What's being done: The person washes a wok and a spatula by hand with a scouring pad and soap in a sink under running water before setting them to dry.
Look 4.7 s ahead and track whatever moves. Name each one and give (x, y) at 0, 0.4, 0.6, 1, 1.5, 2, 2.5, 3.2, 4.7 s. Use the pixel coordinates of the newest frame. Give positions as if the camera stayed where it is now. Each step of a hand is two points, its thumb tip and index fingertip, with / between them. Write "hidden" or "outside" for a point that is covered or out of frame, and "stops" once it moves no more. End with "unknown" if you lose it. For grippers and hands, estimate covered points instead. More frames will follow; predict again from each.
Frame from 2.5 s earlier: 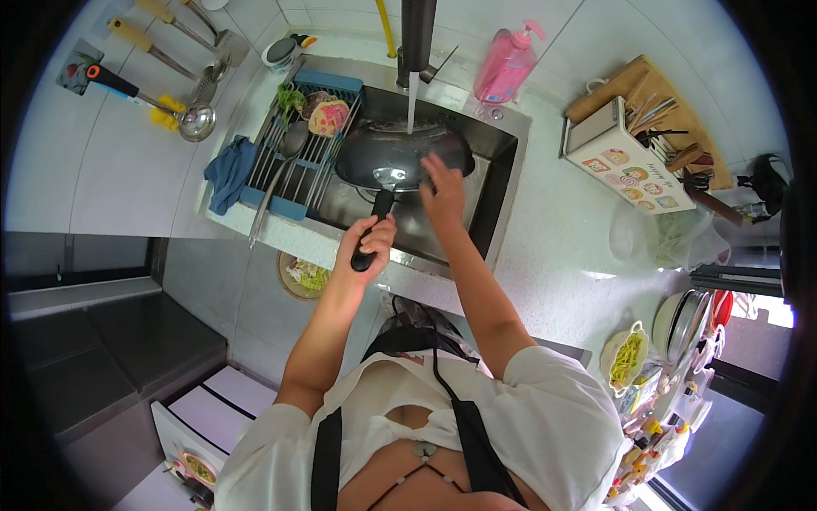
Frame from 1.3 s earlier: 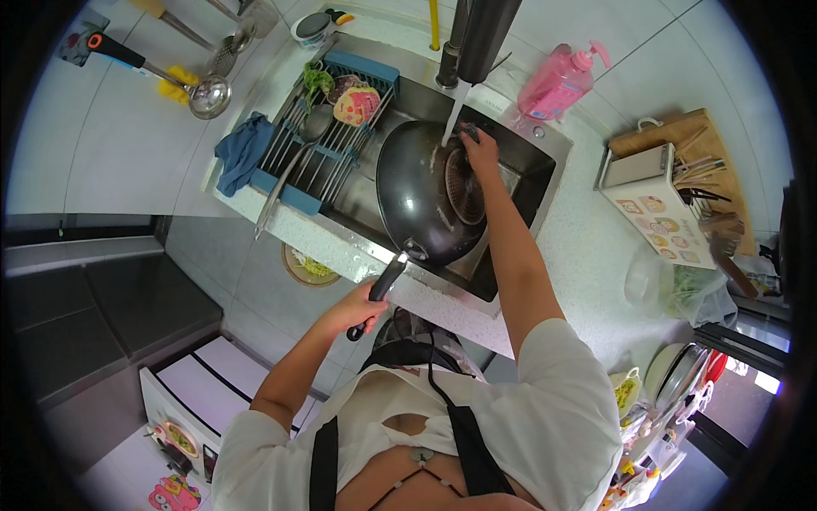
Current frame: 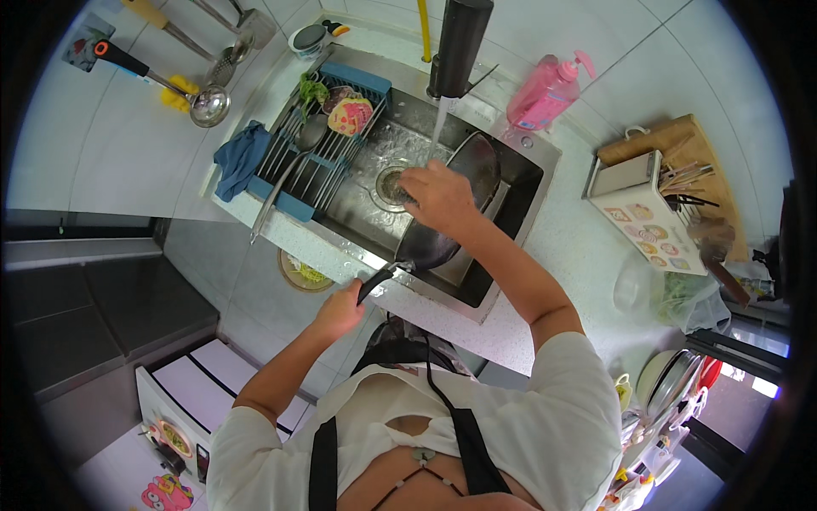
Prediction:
black wok: (452, 204) (450, 205) (449, 204) (443, 195) (436, 196) (428, 205) (424, 192) (409, 190) (404, 193)
dark scouring pad: (403, 195) (487, 121) (482, 121) (394, 199) (473, 130) (471, 141) (468, 152) hidden hidden
right hand: (411, 202)/(407, 183) (476, 128)/(476, 129) (470, 125)/(465, 120) (401, 204)/(398, 192) (476, 136)/(468, 124) (425, 133)/(423, 132) (461, 133)/(456, 128) (423, 119)/(418, 111) (379, 151)/(372, 149)

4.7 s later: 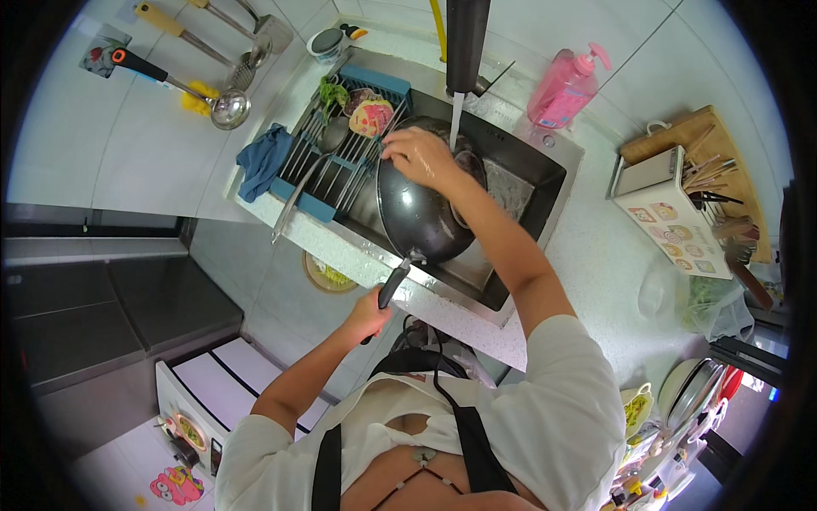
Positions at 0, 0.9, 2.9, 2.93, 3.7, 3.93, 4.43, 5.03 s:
black wok: (428, 194) (434, 198) (426, 191) (429, 192) (434, 209) stops
dark scouring pad: hidden (490, 215) (493, 141) (497, 141) (487, 160) (484, 166) (477, 178) (495, 199)
left hand: (389, 309)/(389, 295) (389, 309)/(387, 304) (381, 295)/(381, 297) (382, 298)/(382, 299) (377, 308)/(375, 308) (377, 305)/(374, 306) (378, 302)/(379, 304) (388, 299)/(387, 300)
right hand: (401, 152)/(394, 149) (498, 199)/(494, 200) (480, 146)/(482, 135) (485, 144)/(487, 136) (459, 150)/(463, 150) (409, 165)/(409, 161) (478, 183)/(475, 170) (490, 202)/(493, 189)

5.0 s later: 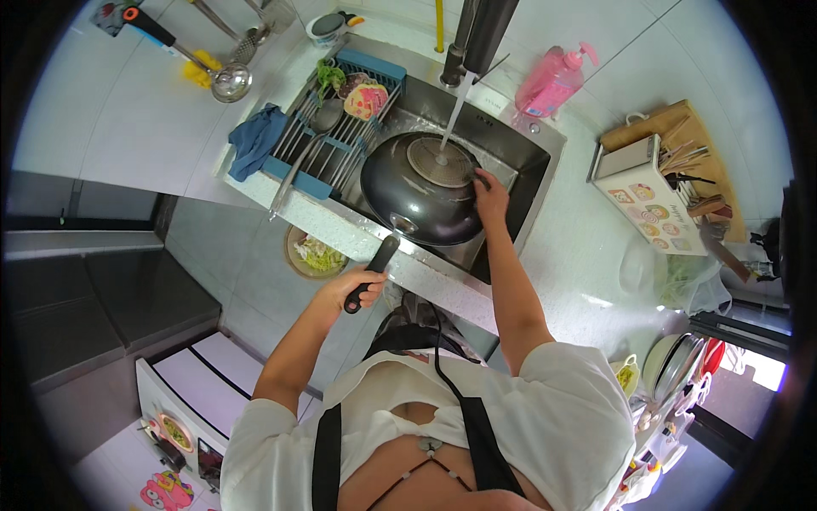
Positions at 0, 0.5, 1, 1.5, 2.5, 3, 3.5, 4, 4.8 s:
black wok: (423, 188) (433, 189) (372, 168) (285, 174) (233, 152) (277, 131) (281, 152) (188, 295) (125, 404)
dark scouring pad: (481, 180) (524, 205) (502, 195) (476, 207) hidden hidden hidden hidden hidden
faucet lever: (498, 63) (498, 63) (498, 63) (498, 63) (498, 63) (487, 76) (497, 70) hidden hidden
left hand: (383, 275)/(382, 276) (392, 276)/(386, 275) (329, 327)/(328, 314) (236, 324)/(247, 309) (225, 320)/(234, 305) (264, 301)/(273, 285) (282, 313)/(291, 298) (271, 383)/(271, 366) (232, 412)/(226, 403)
right hand: (477, 182)/(479, 171) (532, 186)/(532, 175) (507, 180)/(505, 170) (488, 188)/(484, 181) (473, 88)/(466, 89) (485, 74)/(509, 71) (487, 143)/(490, 131) (452, 148)/(462, 128) (222, 215)/(233, 210)

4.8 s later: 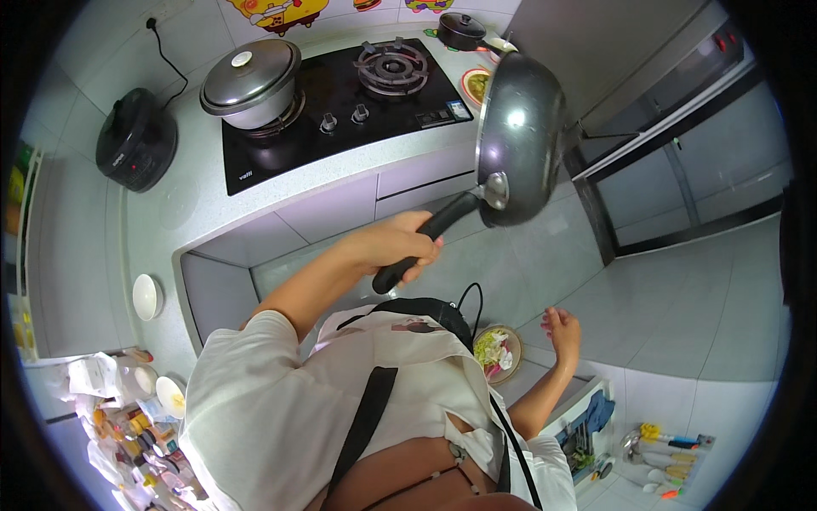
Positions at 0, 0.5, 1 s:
black wok: (518, 141) (467, 53) (436, 49)
left hand: (434, 256)/(441, 242) (439, 177)/(431, 166) (446, 137)/(426, 129)
right hand: (552, 308)/(547, 315) (548, 207)/(544, 212) (533, 163)/(528, 167)

